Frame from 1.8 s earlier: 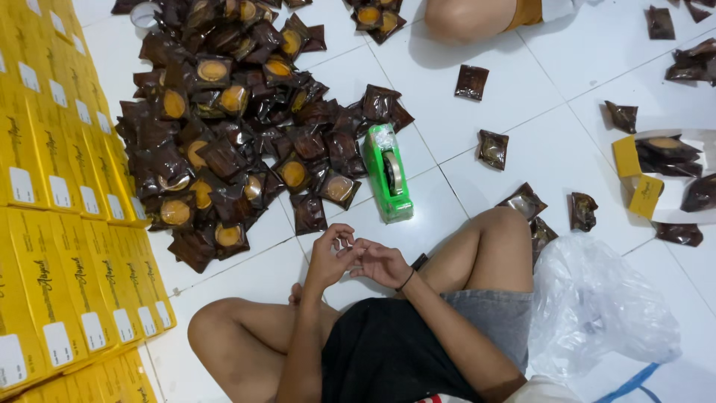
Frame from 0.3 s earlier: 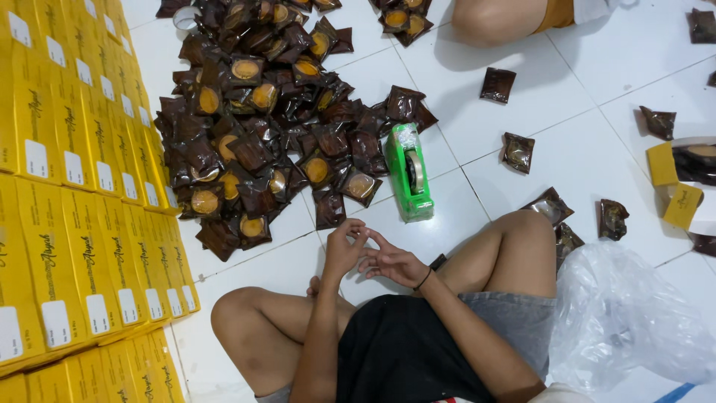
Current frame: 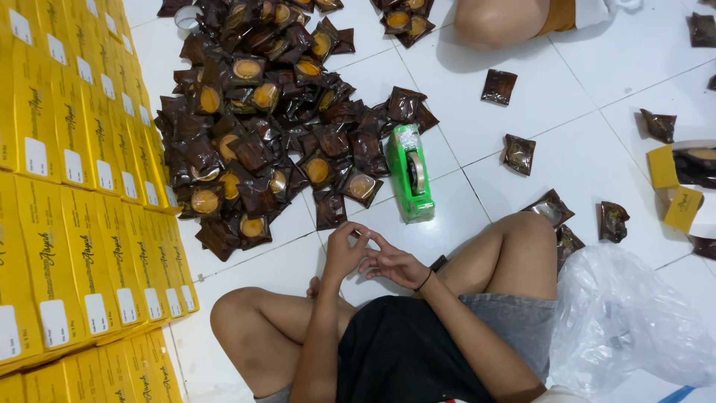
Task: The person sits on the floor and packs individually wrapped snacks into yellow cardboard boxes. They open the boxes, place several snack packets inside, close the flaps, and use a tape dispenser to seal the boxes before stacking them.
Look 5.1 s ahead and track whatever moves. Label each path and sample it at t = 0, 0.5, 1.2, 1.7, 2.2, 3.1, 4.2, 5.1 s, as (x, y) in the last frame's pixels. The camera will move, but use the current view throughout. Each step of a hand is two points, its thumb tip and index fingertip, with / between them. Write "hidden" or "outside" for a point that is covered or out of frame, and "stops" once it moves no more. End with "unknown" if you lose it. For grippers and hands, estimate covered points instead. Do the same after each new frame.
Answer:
right hand: (381, 267)/(363, 239) (378, 268)/(364, 243) (377, 266)/(366, 248) (376, 268)/(369, 252) (374, 269)/(368, 253) (374, 268)/(365, 250) stops

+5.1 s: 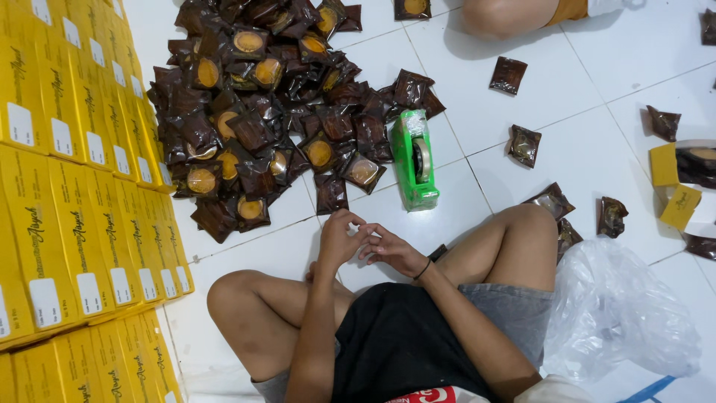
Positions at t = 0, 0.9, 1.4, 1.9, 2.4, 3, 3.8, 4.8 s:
yellow snack box: hidden (509, 167) (509, 167) (501, 176) (337, 248) (343, 228) (338, 221) (330, 208)
left hand: (369, 237)/(367, 233) (369, 242)/(374, 245) (367, 237)/(367, 239) (361, 227)/(361, 226) (359, 230)/(346, 206) (375, 244)/(378, 211) (368, 244)/(373, 204) (359, 225)/(345, 206)
right hand: (375, 255)/(364, 238) (376, 242)/(372, 245) (389, 239)/(385, 232) (476, 170)/(530, 160) (378, 277)/(390, 211) (446, 202)/(445, 197) (403, 222)/(418, 230) (443, 196)/(451, 202)

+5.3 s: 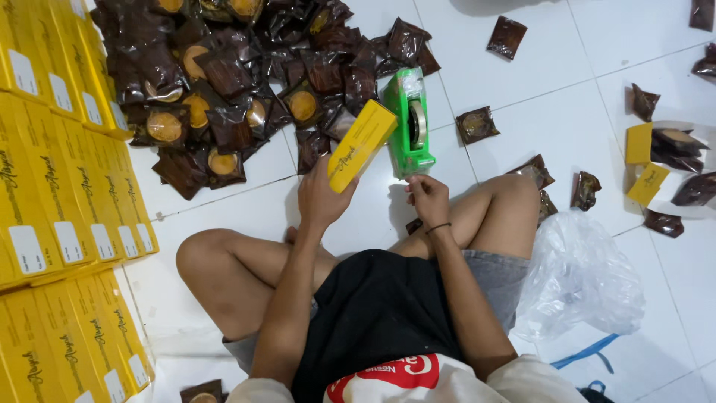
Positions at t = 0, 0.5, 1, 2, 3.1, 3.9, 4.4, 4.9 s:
yellow snack box: (360, 147) (360, 176) (382, 150) (372, 185) outside hidden hidden hidden
left hand: (357, 188)/(336, 165) (363, 198)/(340, 182) (386, 224)/(340, 170) (381, 213)/(363, 195) (326, 230)/(336, 167) (368, 207)/(363, 186) (373, 222)/(368, 201) (373, 223)/(367, 202)
right hand: (414, 184)/(408, 185) (379, 168)/(404, 163) (392, 181)/(420, 127) (390, 222)/(404, 221) outside (382, 214)/(401, 185) (396, 202)/(407, 209) (395, 201)/(401, 202)

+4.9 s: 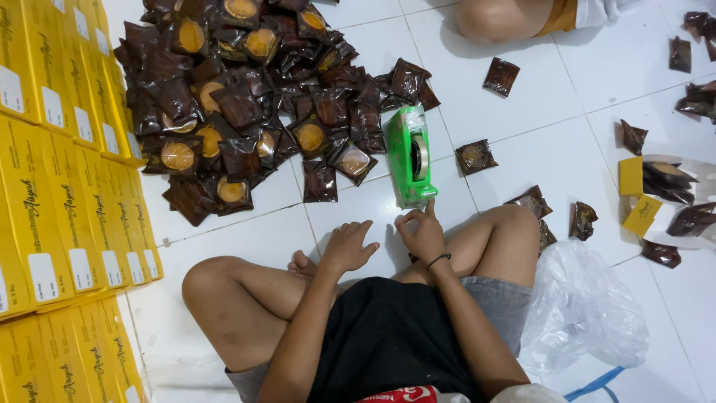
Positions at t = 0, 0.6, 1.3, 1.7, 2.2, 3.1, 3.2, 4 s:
left hand: (378, 250)/(372, 230) (377, 251)/(371, 230) (376, 250)/(371, 230) (376, 250)/(370, 229) (376, 250)/(369, 230) (377, 217)/(366, 203) (382, 232)/(372, 208) (380, 245)/(374, 223)
right hand: (399, 228)/(404, 229) (393, 233)/(401, 226) (391, 235)/(402, 224) (392, 233)/(402, 223) (391, 236)/(402, 224) stops

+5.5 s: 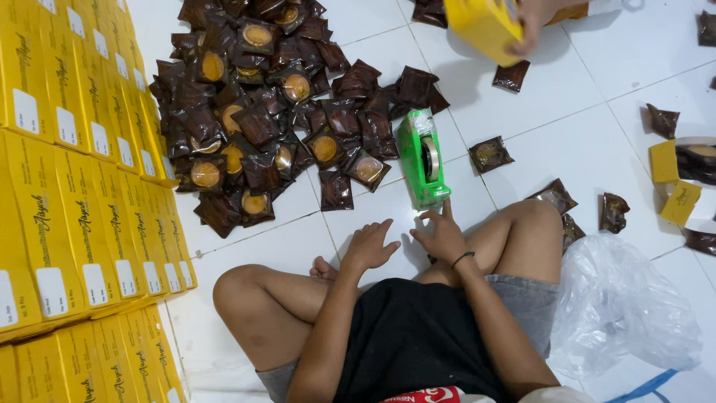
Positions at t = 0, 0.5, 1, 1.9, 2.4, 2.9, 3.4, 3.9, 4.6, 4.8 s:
yellow snack box: (488, 25) (532, 155) (546, 139) (374, 222) (374, 219) (372, 209) (377, 202) (374, 196) (376, 191) (374, 204)
left hand: (399, 249)/(392, 228) (397, 249)/(390, 228) (406, 233)/(393, 194) (382, 247)/(376, 205) (381, 245)/(378, 203) (378, 233)/(388, 197) (370, 245)/(360, 202) (374, 226)/(355, 200) (378, 227)/(347, 207) (388, 226)/(365, 203)
right hand: (412, 237)/(421, 225) (492, 153)/(546, 156) (522, 183)/(562, 157) (446, 180)/(442, 183) (418, 204)/(439, 200) (445, 179)/(443, 185) (396, 225)/(396, 231) (434, 196)/(441, 204) (434, 208)/(432, 211) (426, 197)/(425, 193)

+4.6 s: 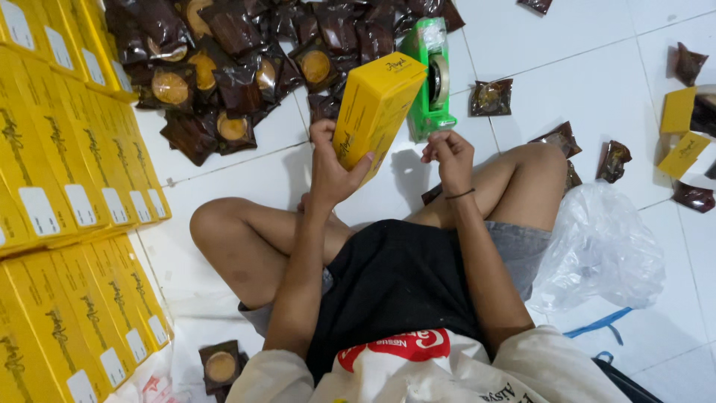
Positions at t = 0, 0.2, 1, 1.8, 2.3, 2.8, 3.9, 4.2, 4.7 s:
yellow snack box: (376, 115) (373, 132) (374, 142) (384, 157) (388, 153) (387, 141) (232, 218) hidden hidden
left hand: (374, 160)/(340, 133) (387, 159)/(363, 130) (391, 173)/(343, 145) (356, 176)/(369, 156) (387, 197)/(382, 163) (392, 182)/(386, 162) (240, 335)/(133, 372) unknown
right hand: (435, 143)/(432, 146) (435, 126)/(435, 122) (459, 118)/(459, 115) (386, 164)/(395, 140) (388, 166)/(407, 140) (412, 179)/(437, 184) (375, 210)/(375, 199) stops

